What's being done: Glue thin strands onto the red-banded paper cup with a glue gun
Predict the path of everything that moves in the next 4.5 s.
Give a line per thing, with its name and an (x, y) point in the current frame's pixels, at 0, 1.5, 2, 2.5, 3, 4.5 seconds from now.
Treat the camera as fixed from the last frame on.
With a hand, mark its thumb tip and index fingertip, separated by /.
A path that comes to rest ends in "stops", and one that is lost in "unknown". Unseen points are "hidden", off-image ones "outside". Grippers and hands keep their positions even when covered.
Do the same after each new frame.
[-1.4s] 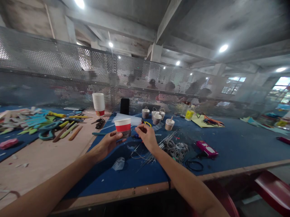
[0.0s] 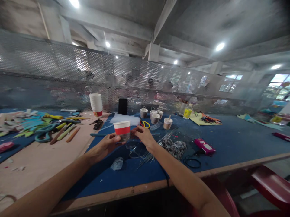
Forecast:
red-banded paper cup: (122, 130) (123, 130) (120, 128) (118, 127) (116, 126) (116, 126)
thin grey strand: (131, 134) (128, 135) (130, 132) (122, 139) (132, 128) (126, 130)
left hand: (121, 137)/(127, 132) (124, 136)/(126, 132) (122, 133)/(124, 130) (120, 132)/(122, 131) (119, 132)/(118, 131) (119, 132)/(119, 127)
right hand: (130, 130)/(133, 133) (129, 132)/(131, 134) (131, 130)/(132, 131) (123, 144)/(121, 143) (140, 127)/(139, 127) (143, 140)/(148, 137)

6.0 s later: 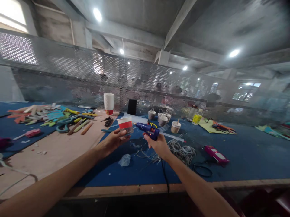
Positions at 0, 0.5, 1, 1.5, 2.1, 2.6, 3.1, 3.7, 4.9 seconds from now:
blue hot glue gun: (150, 130) (143, 138) (142, 138) (142, 138) (143, 137) (144, 137) (145, 136) (146, 135) (154, 128)
right hand: (144, 135)/(144, 137) (142, 142)/(142, 143) (142, 142)/(144, 142) (142, 142)/(145, 142) (144, 141)/(146, 142) (144, 141)/(147, 141) (144, 140)/(146, 141) (145, 140)/(146, 141) (151, 129)/(152, 133)

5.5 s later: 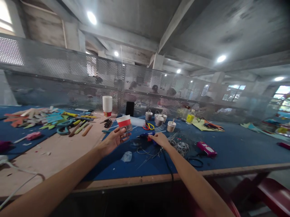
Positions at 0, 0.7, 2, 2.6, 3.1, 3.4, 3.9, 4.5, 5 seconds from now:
red-banded paper cup: (124, 124) (125, 124) (128, 126) (128, 126) (128, 127) (129, 126) (131, 125) (129, 126) (127, 124)
right hand: (149, 136)/(156, 141) (133, 129)/(133, 131) (137, 127)/(138, 128) (137, 127)/(137, 129) (136, 128)/(137, 130) (137, 129)/(137, 131) (138, 128)/(138, 129) (134, 130)/(135, 132) (134, 129)/(134, 131)

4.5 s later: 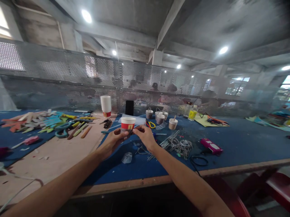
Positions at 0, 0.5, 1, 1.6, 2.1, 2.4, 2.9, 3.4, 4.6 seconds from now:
blue hot glue gun: hidden hidden hidden (153, 140) (153, 140) (151, 138) (149, 136) (155, 120) (141, 133)
thin grey strand: (133, 131) (133, 129) (136, 127) (128, 132) (128, 133) (132, 129) (134, 128) (132, 128) hidden
right hand: (133, 129)/(134, 131) (133, 128)/(133, 130) (140, 127)/(140, 127) (129, 133)/(128, 132) (130, 135)/(124, 132) (136, 133)/(133, 130) (151, 140)/(156, 140) (154, 125)/(153, 125) (142, 138)/(142, 137)

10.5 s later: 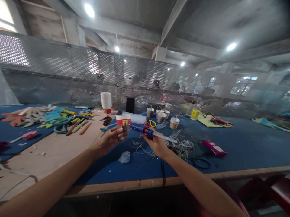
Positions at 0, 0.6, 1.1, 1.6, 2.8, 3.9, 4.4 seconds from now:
blue hot glue gun: (144, 130) (150, 127) (145, 135) (145, 135) hidden hidden hidden
right hand: (143, 135)/(145, 134) (149, 129)/(153, 136) (144, 130)/(146, 130) (131, 131)/(131, 131) (134, 129)/(135, 130) stops

